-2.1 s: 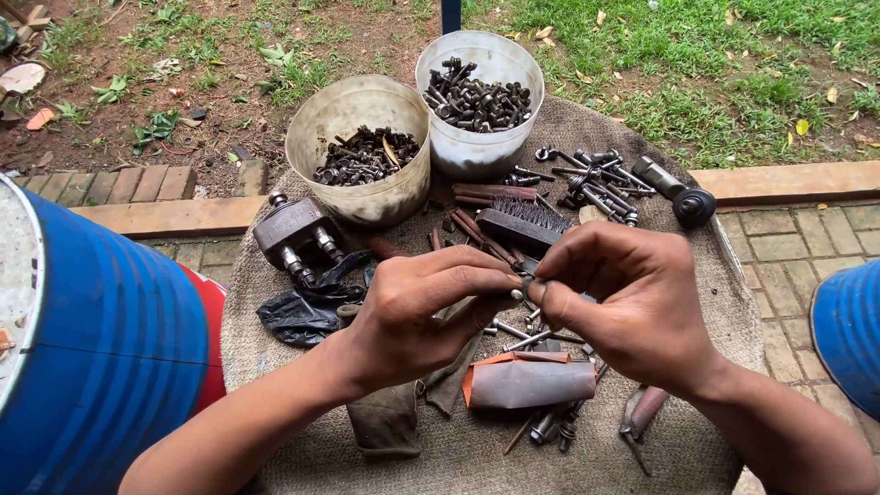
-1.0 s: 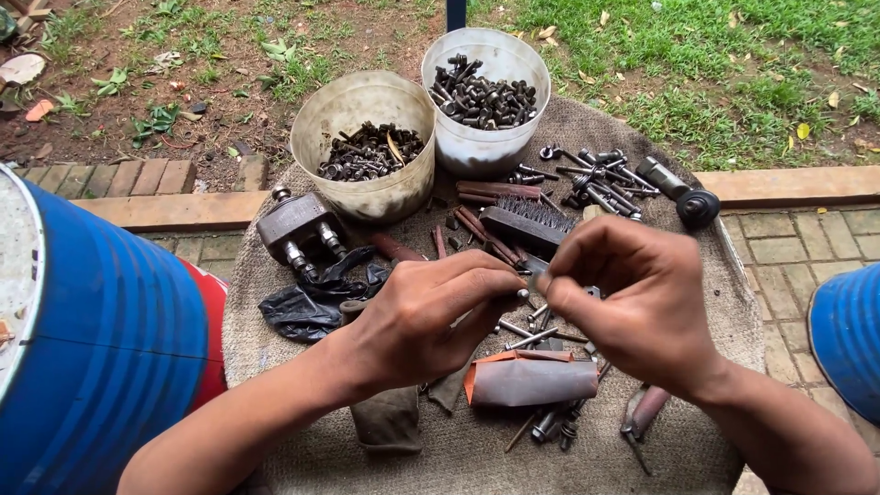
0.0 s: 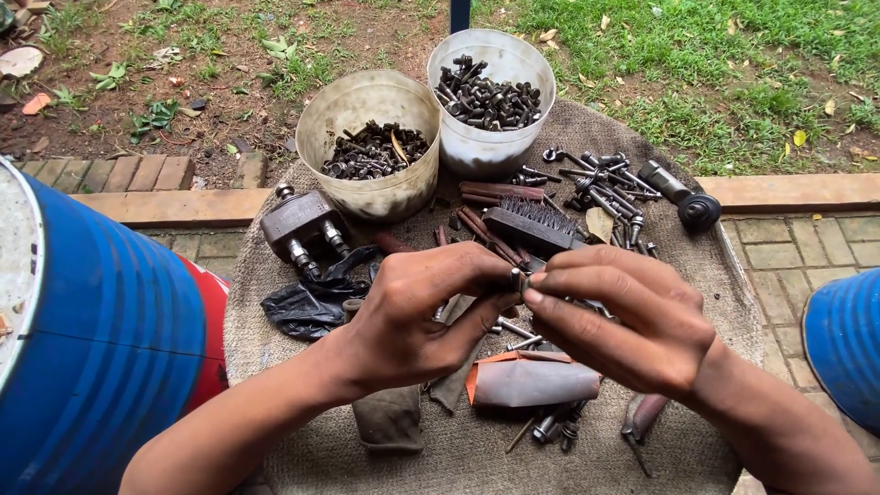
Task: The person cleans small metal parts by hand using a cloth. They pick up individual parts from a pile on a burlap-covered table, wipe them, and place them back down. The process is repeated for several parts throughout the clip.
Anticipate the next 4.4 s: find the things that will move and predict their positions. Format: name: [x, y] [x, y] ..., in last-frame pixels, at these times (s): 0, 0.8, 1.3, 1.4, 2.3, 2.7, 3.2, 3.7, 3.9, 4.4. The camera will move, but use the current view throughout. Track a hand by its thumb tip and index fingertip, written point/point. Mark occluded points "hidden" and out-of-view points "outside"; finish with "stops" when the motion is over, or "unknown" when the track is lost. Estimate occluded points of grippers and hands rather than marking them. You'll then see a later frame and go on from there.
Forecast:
small steel bolt: [516, 275] [515, 269] [513, 271] [515, 273] [516, 266] [527, 283] stops
small dark scrap of abrasive cloth: [525, 282] [531, 258] [530, 270] [528, 269] [532, 273] [534, 270] hidden hidden hidden hidden
left hand: [514, 302]/[518, 282] [514, 290]/[518, 270] [508, 278]/[518, 259] [506, 278]/[519, 260] [502, 272]/[518, 252] [511, 293]/[524, 266] stops
right hand: [536, 318]/[531, 297] [541, 279]/[537, 263] [530, 286]/[539, 272] [526, 286]/[534, 272] [537, 277]/[546, 274] [535, 276]/[540, 270] [530, 289]/[533, 287] [529, 295]/[535, 292] [530, 302]/[536, 303] [530, 296]/[572, 294]

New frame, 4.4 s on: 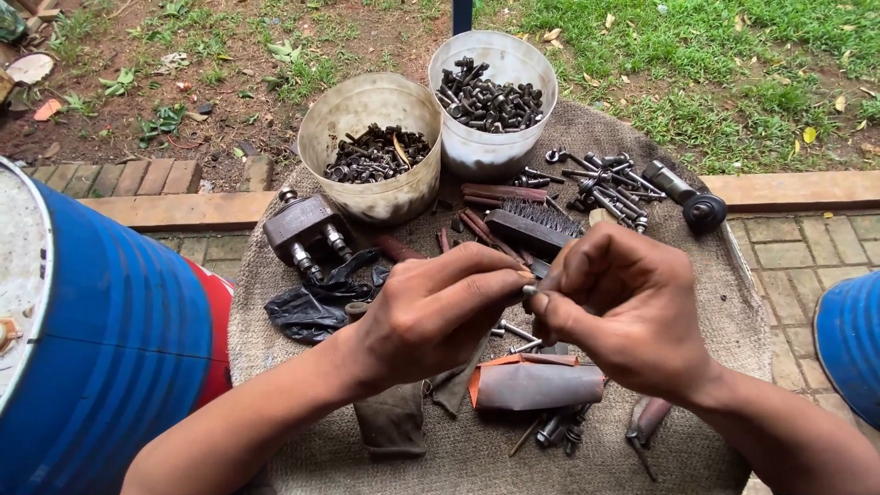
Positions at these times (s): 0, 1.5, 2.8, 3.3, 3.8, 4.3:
small steel bolt: [528, 290] [525, 276] [518, 265] [510, 262] [516, 281] [520, 284]
small dark scrap of abrasive cloth: hidden [531, 286] [535, 259] [527, 271] [526, 286] [531, 272]
left hand: [511, 299]/[524, 276] [505, 282]/[518, 263] [506, 273]/[515, 256] [504, 272]/[512, 256] [508, 289]/[518, 267] [502, 293]/[522, 269]
right hand: [530, 300]/[572, 298] [524, 279]/[529, 271] [540, 265]/[543, 259] [526, 289]/[541, 275] [520, 308]/[528, 279] [528, 306]/[535, 291]

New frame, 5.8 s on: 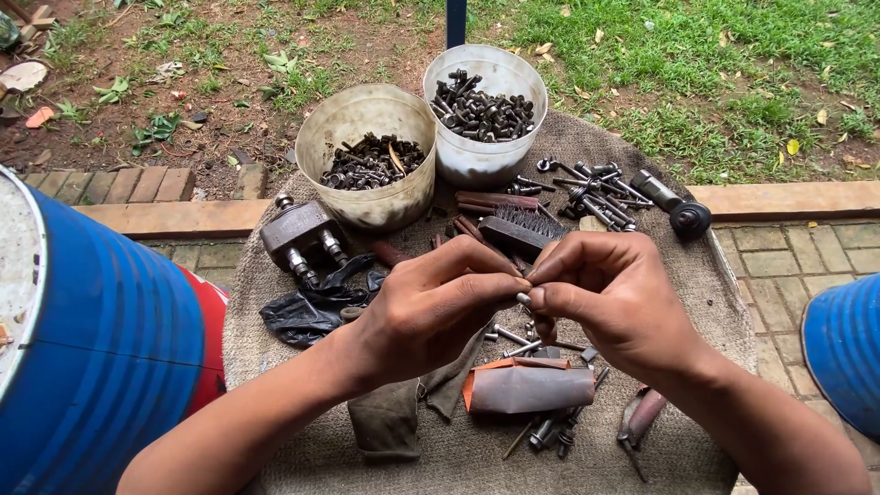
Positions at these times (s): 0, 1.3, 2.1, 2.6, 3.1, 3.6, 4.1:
small steel bolt: [523, 297] [529, 301] [518, 295] [519, 292] [517, 291] [526, 291] [519, 273]
small dark scrap of abrasive cloth: hidden hidden [532, 272] [532, 291] [531, 295] [520, 308] [525, 283]
left hand: [501, 304]/[523, 283] [509, 307]/[528, 286] [503, 297]/[521, 281] [501, 296]/[526, 277] [498, 295]/[515, 277] [508, 300]/[520, 279] [510, 285]/[519, 269]
right hand: [527, 298]/[534, 291] [527, 302]/[555, 316] [540, 285]/[551, 274] [528, 310]/[533, 290] [539, 302]/[546, 295] [519, 308]/[547, 317] [525, 284]/[541, 288]

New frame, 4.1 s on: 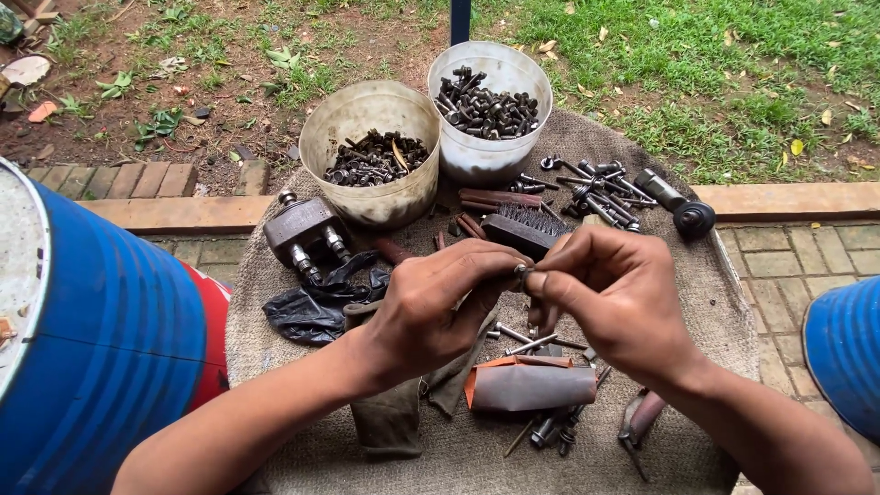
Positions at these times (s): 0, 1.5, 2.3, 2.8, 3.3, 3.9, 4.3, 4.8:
right hand: [525, 281]/[541, 286] [523, 291]/[542, 302] [521, 300]/[547, 312] [526, 292]/[548, 304] [524, 284]/[544, 292] [526, 285]/[540, 284] [530, 278]/[531, 269] [524, 284]/[526, 268]

